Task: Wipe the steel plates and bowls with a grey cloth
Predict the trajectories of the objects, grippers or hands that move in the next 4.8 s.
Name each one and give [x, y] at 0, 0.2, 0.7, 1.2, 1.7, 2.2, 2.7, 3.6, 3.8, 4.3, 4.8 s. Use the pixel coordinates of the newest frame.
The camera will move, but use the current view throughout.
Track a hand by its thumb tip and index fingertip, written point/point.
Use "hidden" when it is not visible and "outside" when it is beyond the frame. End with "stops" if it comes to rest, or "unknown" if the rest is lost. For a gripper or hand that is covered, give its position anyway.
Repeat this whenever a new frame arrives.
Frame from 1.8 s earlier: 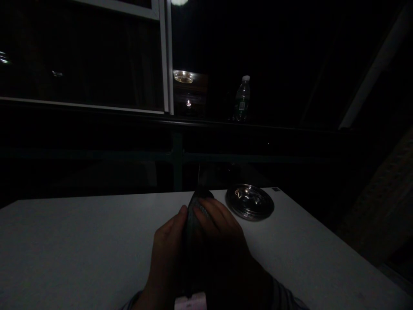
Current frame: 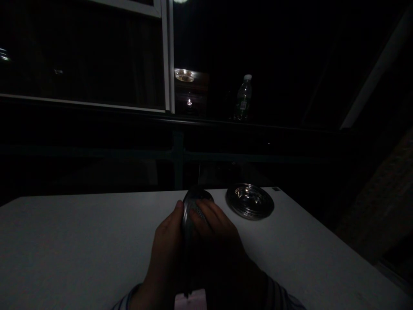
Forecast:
grey cloth: [193, 214] [189, 219] [193, 214] [192, 216] [195, 213] [202, 209] [229, 206] [208, 211] [205, 211] [194, 215] [216, 208]
left hand: [187, 200]/[195, 215] [185, 199]/[191, 214] [189, 203]/[190, 227] [185, 204]/[188, 224] [191, 220]/[186, 213] [195, 222]/[190, 224] [184, 210]/[189, 229] [187, 203]/[190, 227] [186, 202]/[192, 222] [186, 203]/[190, 224] [190, 202]/[190, 230]
right hand: [192, 230]/[188, 214] [186, 237]/[181, 220] [196, 226]/[190, 210] [195, 229]/[189, 211] [192, 231]/[187, 214] [202, 223]/[195, 207] [232, 193]/[221, 187] [212, 212]/[202, 197] [207, 217]/[200, 200] [193, 230]/[189, 212] [220, 204]/[212, 187]

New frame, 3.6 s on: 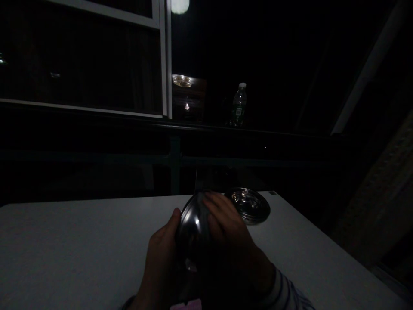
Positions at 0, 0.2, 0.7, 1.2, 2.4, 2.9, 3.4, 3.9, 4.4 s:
steel bowl: [197, 229] [195, 228] [192, 228] [199, 226] [194, 227] [190, 221] [184, 217] [193, 226] [189, 219]
grey cloth: [205, 217] [202, 217] [190, 221] [213, 214] [209, 216] [214, 216] [211, 216] [213, 218] [213, 213]
left hand: [183, 210]/[186, 234] [182, 208]/[188, 229] [182, 209]/[186, 231] [186, 208]/[186, 237] [180, 204]/[185, 225] [171, 197]/[179, 207] [161, 196]/[169, 196] [177, 199]/[185, 202] [168, 195]/[176, 196]
right hand: [208, 218]/[199, 203] [204, 223]/[196, 206] [190, 237]/[185, 218] [217, 210]/[209, 192] [213, 219]/[205, 197] [218, 216]/[210, 193] [218, 217]/[210, 193] [217, 218]/[207, 195] [220, 213]/[212, 189]

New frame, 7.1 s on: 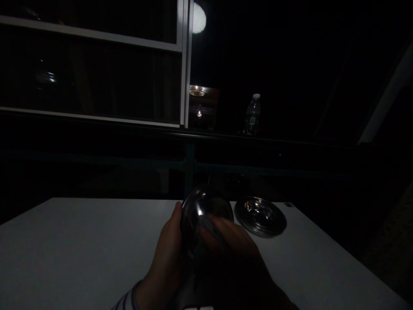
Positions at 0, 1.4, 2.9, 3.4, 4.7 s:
steel bowl: [206, 220] [213, 236] [209, 233] [208, 231] [211, 236]
grey cloth: [205, 226] [215, 228] [211, 226] [220, 212] [218, 214]
left hand: [185, 203]/[198, 211] [192, 206]/[202, 211] [191, 201]/[197, 219] [189, 199]/[195, 220] [195, 203]/[199, 222]
right hand: [208, 250]/[200, 230] [211, 246]/[201, 238] [208, 242]/[199, 232] [222, 228]/[214, 214] [223, 228]/[216, 214]

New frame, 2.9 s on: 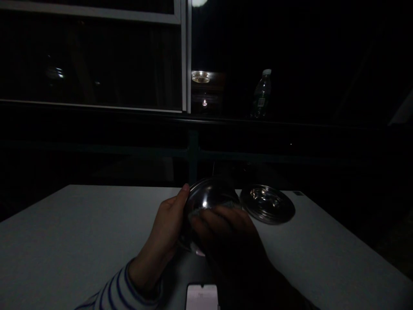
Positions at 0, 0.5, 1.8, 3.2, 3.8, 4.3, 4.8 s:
steel bowl: [210, 217] [210, 215] [213, 220] [215, 216] [216, 219] [219, 222] [212, 213]
grey cloth: [212, 210] [222, 197] [220, 199] [250, 207] [219, 196] [223, 207] [212, 215]
left hand: [192, 185]/[199, 204] [190, 184]/[197, 204] [196, 187]/[201, 207] [189, 186]/[198, 194] [194, 189]/[204, 200] [195, 193]/[205, 201] [186, 193]/[195, 197]
right hand: [209, 226]/[200, 216] [224, 212]/[216, 198] [225, 212]/[218, 199] [258, 202]/[243, 189] [231, 209]/[221, 194] [211, 226]/[204, 211] [207, 234]/[192, 223]

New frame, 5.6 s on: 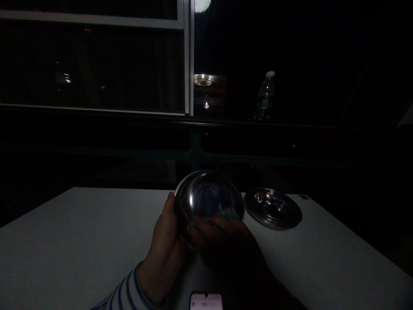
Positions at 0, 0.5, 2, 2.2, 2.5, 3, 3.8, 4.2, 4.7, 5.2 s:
steel bowl: [209, 210] [205, 203] hidden hidden hidden [203, 199] [211, 210] [219, 227] [219, 231] [218, 232]
grey cloth: [219, 216] [225, 215] [235, 207] [232, 212] [229, 213] [226, 209] [245, 195] [240, 197] [237, 197] [236, 207]
right hand: [208, 244]/[194, 231] [215, 242]/[203, 231] [228, 231]/[218, 218] [231, 231]/[220, 217] [233, 234]/[221, 218] [235, 229]/[225, 213] [253, 205]/[243, 194] [248, 206]/[239, 195] [239, 210]/[230, 198] [229, 220]/[221, 205]

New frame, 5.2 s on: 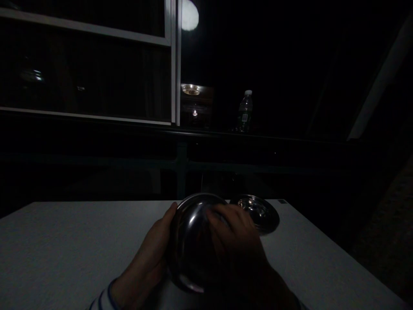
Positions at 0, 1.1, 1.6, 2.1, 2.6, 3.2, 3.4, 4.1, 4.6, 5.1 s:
steel bowl: [201, 243] [200, 230] [198, 230] [194, 224] [199, 227] [196, 219] [199, 222] [202, 227] [202, 230] [205, 233]
grey cloth: [217, 215] [222, 217] [207, 225] [201, 229] [202, 224] [200, 228] [198, 224] [200, 224] [203, 224] [202, 227]
left hand: [181, 207]/[190, 216] [173, 205]/[182, 210] [170, 204]/[180, 208] [167, 204]/[178, 209] [169, 206]/[180, 211] [164, 202]/[175, 206] [167, 202]/[179, 209] [173, 205]/[182, 213] [175, 208]/[185, 215] [177, 209]/[187, 217]
right hand: [210, 230]/[203, 215] [226, 221]/[216, 212] [213, 238]/[203, 230] [206, 249]/[194, 240] [204, 251]/[193, 233] [215, 255]/[198, 239] [206, 254]/[190, 237] [204, 254]/[192, 237] [200, 246]/[191, 235] [197, 253]/[188, 233]

